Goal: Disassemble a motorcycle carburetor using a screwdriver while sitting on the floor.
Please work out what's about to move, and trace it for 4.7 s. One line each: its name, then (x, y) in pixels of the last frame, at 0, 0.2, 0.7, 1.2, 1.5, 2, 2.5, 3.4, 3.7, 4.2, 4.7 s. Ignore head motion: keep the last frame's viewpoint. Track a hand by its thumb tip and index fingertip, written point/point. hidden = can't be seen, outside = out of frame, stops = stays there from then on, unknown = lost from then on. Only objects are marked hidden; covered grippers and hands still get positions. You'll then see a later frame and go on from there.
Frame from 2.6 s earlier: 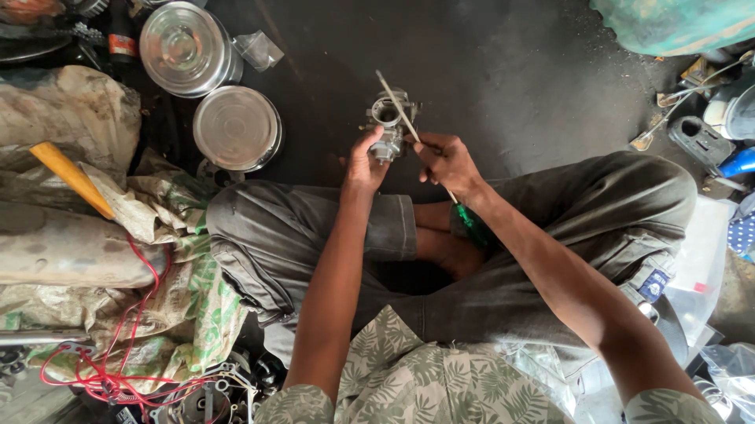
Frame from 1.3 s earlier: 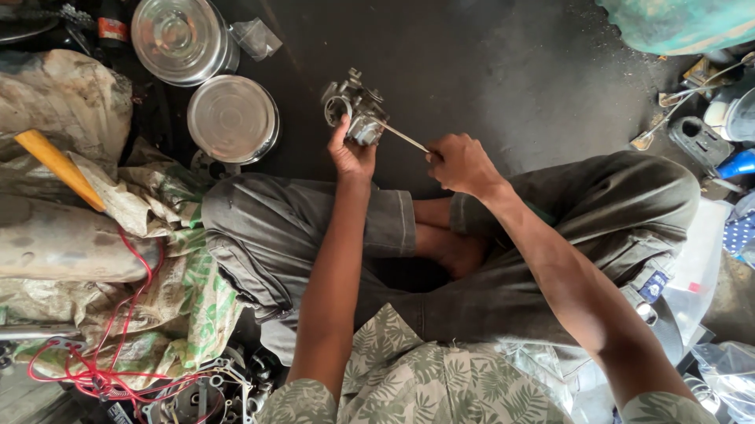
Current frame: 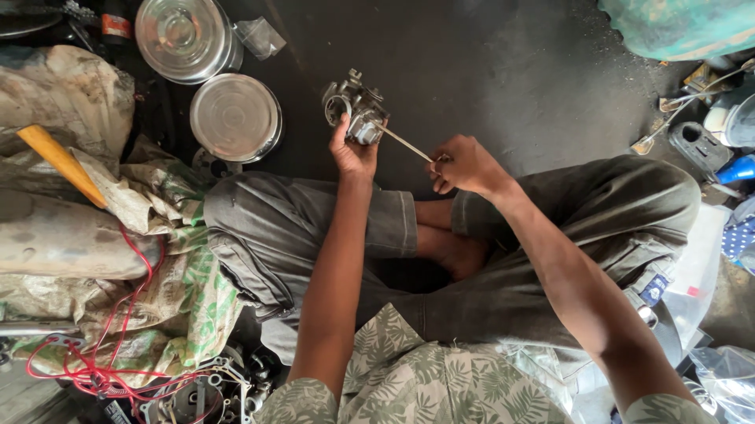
right hand: (435, 162)/(429, 170) (433, 161)/(435, 161) (435, 157)/(433, 153) (438, 155)/(431, 151) (443, 166)/(434, 166) (433, 168)/(440, 162) (438, 161)/(441, 162) (430, 162)/(443, 159) (440, 159)/(442, 164) (432, 164)/(445, 156) (431, 161)/(442, 155)

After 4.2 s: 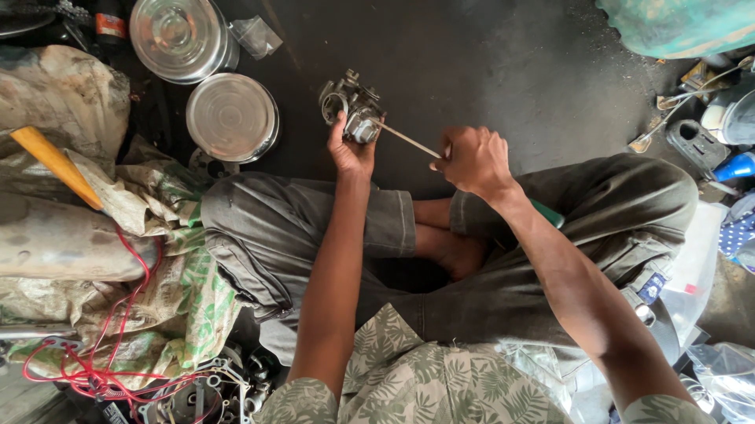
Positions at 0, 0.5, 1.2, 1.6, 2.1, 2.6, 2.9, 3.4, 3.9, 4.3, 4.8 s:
metal carburetor body: (349, 104) (349, 103) (352, 106) (351, 105) (352, 105) (353, 107) (352, 105) (351, 102) (352, 103) (354, 102) (368, 107)
green-handled screwdriver: (467, 172) (465, 170) (484, 146) (481, 137) (478, 140) (486, 139) (486, 139) (492, 147) (487, 153) (502, 135) (476, 146)
metal carburetor float bowl: (365, 127) (367, 124) (374, 123) (373, 122) (374, 123) (376, 124) (369, 121) (357, 119) (360, 117) (364, 118) (379, 122)
left hand: (339, 113)/(346, 103) (345, 117)/(348, 106) (356, 121)/(351, 110) (355, 119)/(354, 109) (357, 118)/(350, 107) (360, 119)/(351, 107) (347, 115)/(353, 105) (331, 114)/(350, 100) (335, 114)/(350, 100) (340, 114)/(350, 101) (356, 111)/(368, 103)
right hand: (433, 164)/(446, 156) (432, 161)/(442, 155) (456, 138)/(455, 135) (451, 128)/(454, 127) (445, 130)/(456, 129) (448, 129)/(460, 128) (452, 134)/(457, 127) (452, 135)/(454, 133) (443, 143)/(446, 139) (476, 119)/(470, 123) (445, 136)/(443, 126)

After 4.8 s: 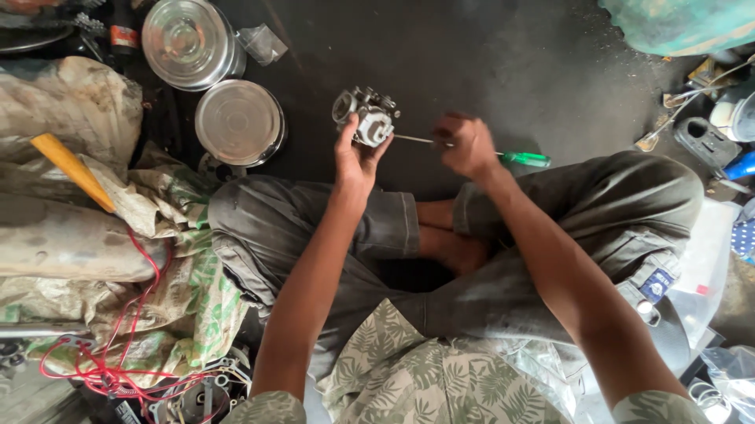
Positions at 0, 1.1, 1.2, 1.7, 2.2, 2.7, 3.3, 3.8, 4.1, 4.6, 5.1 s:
metal carburetor body: (362, 113) (381, 123) (382, 123) (382, 123) (383, 124) (373, 124) (384, 125) (368, 120) stops
metal carburetor float bowl: (374, 127) (390, 135) (390, 135) (390, 136) (391, 139) (387, 138) (401, 147) (392, 135) stops
left hand: (350, 117)/(362, 109) (365, 127)/(379, 124) (364, 128)/(377, 125) (365, 130)/(377, 125) (366, 130)/(378, 126) (365, 130)/(376, 126) (392, 138)/(373, 130) (372, 130)/(368, 121) (375, 128)/(370, 127) (384, 130)/(352, 133) (375, 130)/(357, 130)
right hand: (439, 139)/(437, 129) (401, 142)/(407, 137) (400, 143)/(405, 138) (401, 141)/(406, 134) (401, 143)/(407, 138) (420, 128)/(420, 128) (412, 129)/(416, 127) (416, 144)/(407, 142) (385, 149)/(387, 157) stops

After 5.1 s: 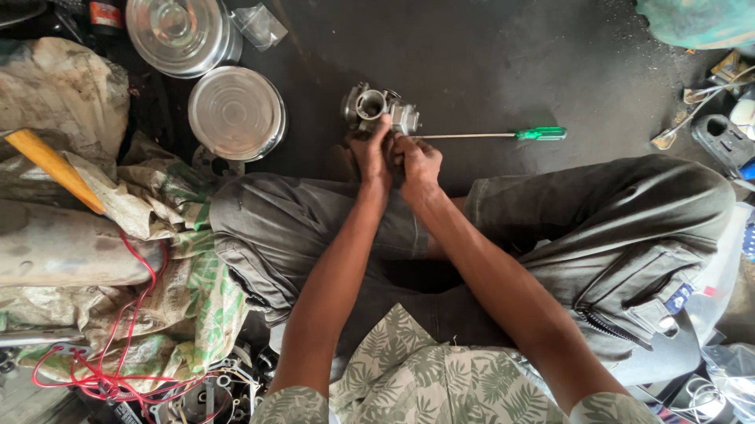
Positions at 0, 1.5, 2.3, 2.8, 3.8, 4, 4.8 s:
metal carburetor body: (374, 108) (373, 107) (377, 109) (392, 117) stops
metal carburetor float bowl: (406, 118) (444, 115) stops
left hand: (385, 118)/(365, 116) (375, 115)/(364, 117) (367, 112)/(372, 108) (359, 115)/(393, 112) (379, 134)/(370, 123) (380, 134)/(372, 124) (378, 126)/(376, 119)
right hand: (400, 136)/(400, 144) (469, 124)/(462, 128) (476, 119)/(469, 111) (425, 122)/(421, 99) (400, 134)/(398, 107) stops

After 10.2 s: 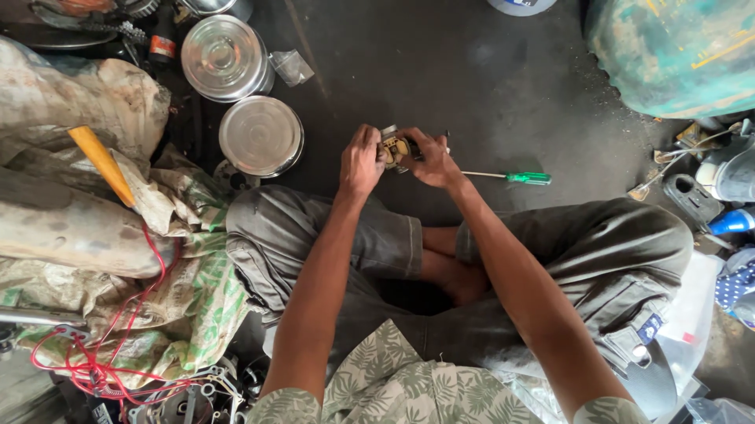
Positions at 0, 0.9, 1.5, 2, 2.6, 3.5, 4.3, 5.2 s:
right hand: (400, 160)/(398, 135) (404, 146)/(403, 133) (405, 143)/(402, 132) stops

